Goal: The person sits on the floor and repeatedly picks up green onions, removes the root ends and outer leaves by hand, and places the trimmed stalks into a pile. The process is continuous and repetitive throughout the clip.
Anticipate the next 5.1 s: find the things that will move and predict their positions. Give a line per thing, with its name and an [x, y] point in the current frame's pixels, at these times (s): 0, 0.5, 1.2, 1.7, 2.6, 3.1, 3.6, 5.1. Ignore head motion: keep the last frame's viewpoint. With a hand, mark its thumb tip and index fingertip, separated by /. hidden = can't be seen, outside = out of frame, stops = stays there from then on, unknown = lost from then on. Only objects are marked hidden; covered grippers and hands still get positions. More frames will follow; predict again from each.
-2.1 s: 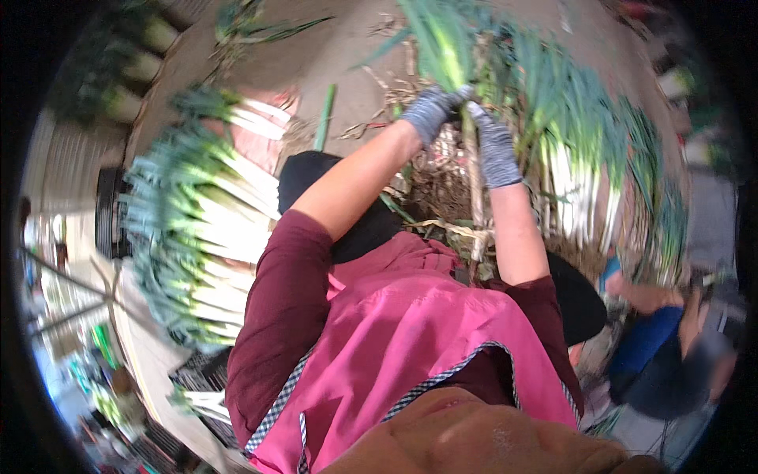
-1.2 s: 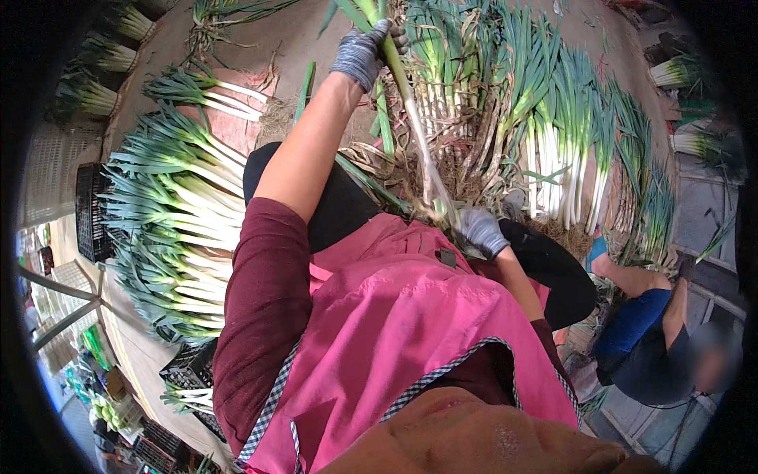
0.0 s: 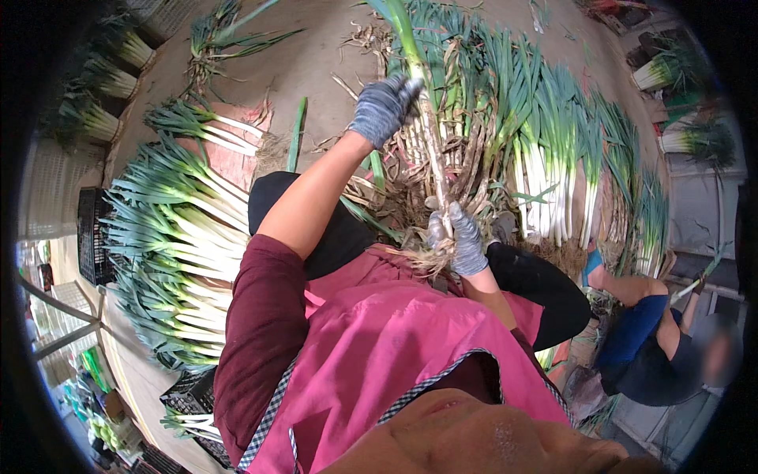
green onion with long slender stalk: [420, 89] [432, 141] [410, 114] [386, 111] [368, 104] [365, 101] [345, 113] [343, 130]
left hand: [423, 81]/[420, 93] [425, 168]/[429, 150] [402, 78]/[404, 86] [377, 63]/[379, 75] [344, 48]/[354, 59] [343, 45]/[361, 57] [313, 47]/[321, 62] [306, 67]/[309, 64]
right hand: [456, 205]/[429, 202] [450, 209]/[434, 205] [416, 145]/[440, 130] [418, 159]/[418, 151] [430, 174]/[421, 187] [420, 184]/[406, 197] [451, 246]/[447, 237] [403, 231]/[406, 230]

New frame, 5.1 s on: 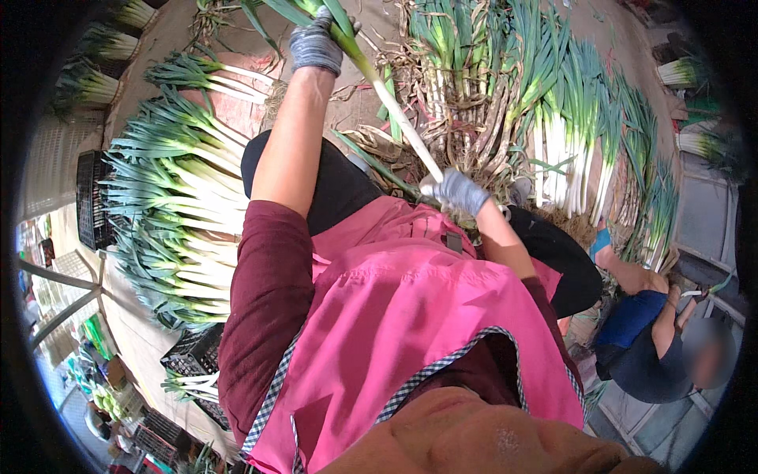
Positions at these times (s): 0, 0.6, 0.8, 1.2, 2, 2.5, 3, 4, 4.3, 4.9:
green onion with long slender stalk: [370, 73] [362, 55] [363, 55] [353, 57] [371, 42] [242, 5] [231, 78] stops
green onion with dry brown outer leaves: hidden hidden hidden hidden hidden hidden hidden [513, 86] [536, 102] [460, 51]
left hand: [329, 9]/[332, 7] outside outside outside [350, 15]/[356, 24] outside/[224, 10] [401, 102]/[400, 92] [419, 135]/[420, 114] [489, 123]/[485, 117] [450, 32]/[452, 40]
right hand: [421, 185]/[424, 184] [469, 220]/[468, 211] [477, 195]/[480, 187] [457, 196]/[456, 185] [422, 141]/[440, 134] [336, 94]/[337, 81] [390, 170]/[388, 163] [501, 109]/[497, 114] [547, 162]/[527, 151] [483, 172]/[489, 160]

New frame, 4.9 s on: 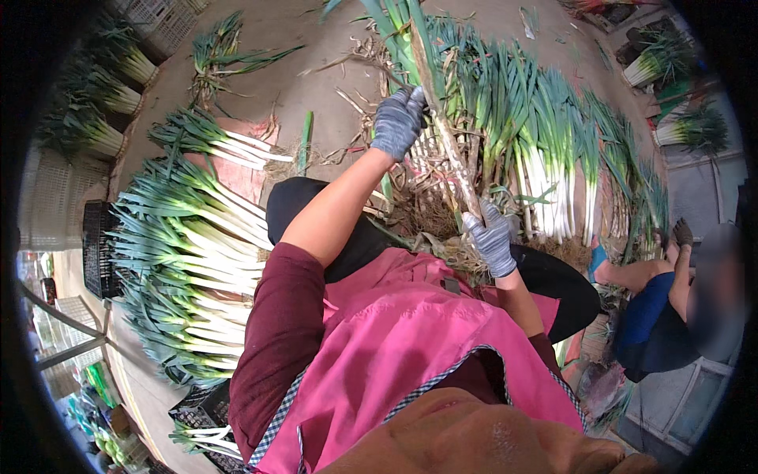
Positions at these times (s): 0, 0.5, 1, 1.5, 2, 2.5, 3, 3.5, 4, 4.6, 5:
green onion with dry brown outer leaves: [434, 107] [417, 102] [411, 113] [422, 149] [419, 155] [362, 112] [348, 96] [401, 72] [413, 92] [346, 105] [319, 106]
left hand: [422, 91]/[426, 98] [418, 197]/[430, 186] [401, 88]/[399, 96] [428, 129]/[422, 125] [420, 123]/[417, 121] [339, 73]/[336, 74] [340, 61]/[338, 67] [399, 69]/[417, 70] [404, 94]/[415, 101] [315, 49]/[322, 61] [286, 57]/[293, 69]
right hand: [467, 214]/[472, 202] [462, 210]/[469, 186] [422, 189]/[423, 187] [429, 135]/[426, 133] [418, 152]/[428, 141] [468, 263]/[472, 255] [410, 192]/[421, 173] [444, 185]/[410, 186] [441, 180]/[450, 156] [450, 241]/[452, 231] [473, 224]/[478, 200]

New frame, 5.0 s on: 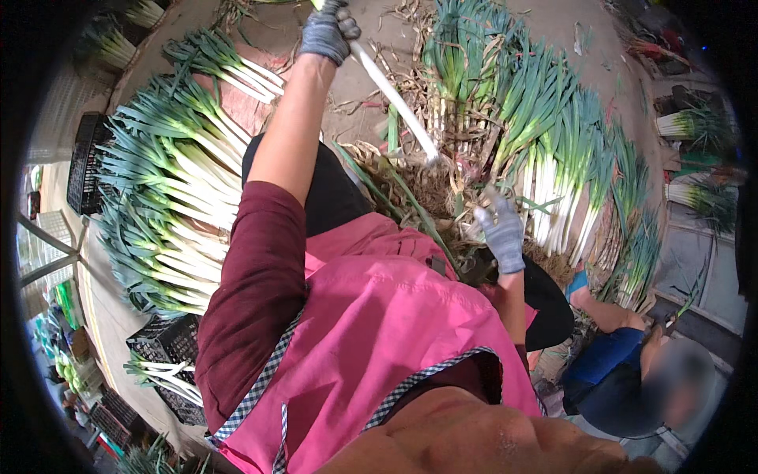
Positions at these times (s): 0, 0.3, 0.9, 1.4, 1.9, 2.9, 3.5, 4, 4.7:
green onion with dry brown outer leaves: [355, 50] [372, 46] [380, 63] [404, 69] [424, 64] [236, 86] hidden hidden hidden
left hand: outside/[340, 5] outside/[370, 10] [374, 13]/[373, 27] [420, 32]/[413, 47] [446, 65]/[436, 77] [274, 94]/[277, 98] [301, 98]/[291, 104] [272, 93]/[268, 102] [240, 89]/[242, 85]
right hand: [476, 215]/[487, 194] [430, 171]/[439, 151] [474, 256]/[476, 247] [469, 134]/[488, 108] [460, 74]/[459, 71] [415, 175]/[412, 166] [420, 203]/[418, 199] [424, 210]/[423, 205] [402, 223]/[410, 216]

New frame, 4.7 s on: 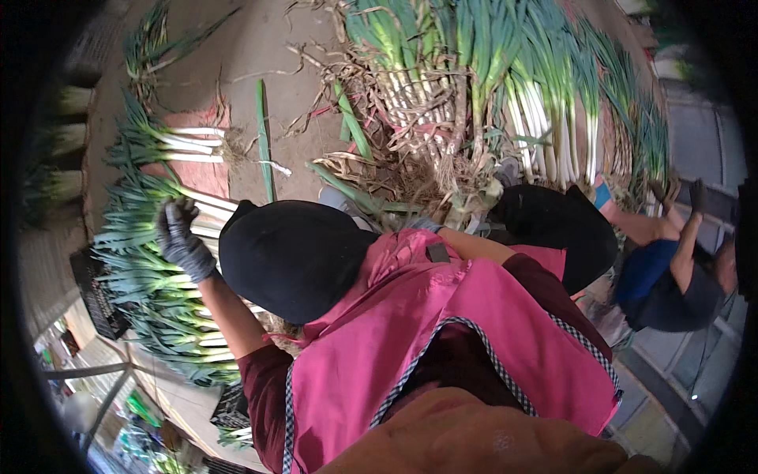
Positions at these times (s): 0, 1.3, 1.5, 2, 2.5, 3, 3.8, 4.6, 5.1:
thick green onion: hidden [489, 132] [467, 122] [385, 164] [414, 158] [405, 161] [312, 120] [296, 200] [354, 167]
left hand: [174, 210]/[173, 202] [396, 32]/[393, 42] [387, 42]/[377, 50] [337, 47]/[339, 37] [366, 60]/[368, 57] [364, 51]/[362, 58] [265, 34]/[274, 29] [235, 40]/[245, 43] [326, 30]/[346, 36]
right hand: [403, 212]/[407, 200] [464, 205]/[451, 185] [444, 192]/[444, 177] [432, 199]/[442, 166] [400, 106]/[401, 80] [410, 133]/[413, 116] [376, 135]/[372, 95] [460, 229]/[463, 199] [429, 180]/[417, 166]

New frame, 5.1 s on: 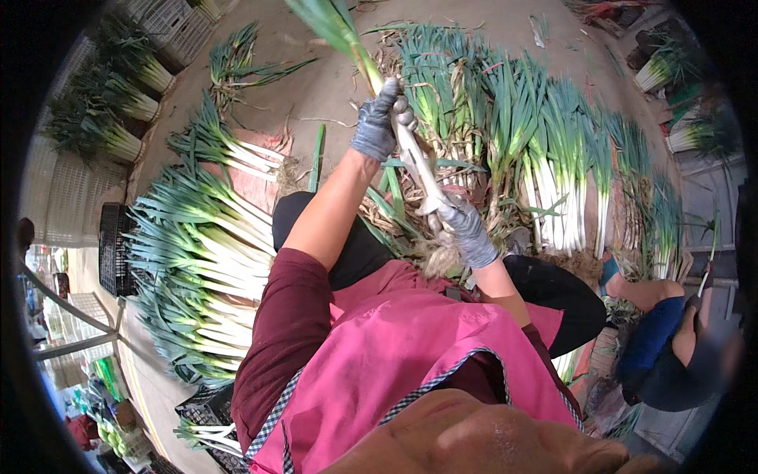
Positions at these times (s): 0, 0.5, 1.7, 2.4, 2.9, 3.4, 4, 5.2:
thick green onion: [393, 113] [459, 88] [381, 137] [466, 104] [573, 176] [599, 186] stops
thick green onion with brown sheath: [499, 164] [499, 164] [499, 164] [499, 164] [499, 164] [501, 170] [502, 165] [435, 154]
left hand: [391, 83]/[402, 90] [430, 290]/[436, 276] [372, 80]/[374, 89] [440, 112]/[440, 110] [383, 81]/[401, 90] [365, 82]/[381, 92] [403, 94]/[413, 103] [426, 116]/[425, 116]
right hand: [443, 207]/[436, 200] [482, 191]/[473, 184] [468, 277]/[470, 268] [437, 215]/[453, 202] [563, 229]/[574, 228] [488, 223]/[494, 218] [489, 197]/[485, 201] [440, 145]/[443, 140]

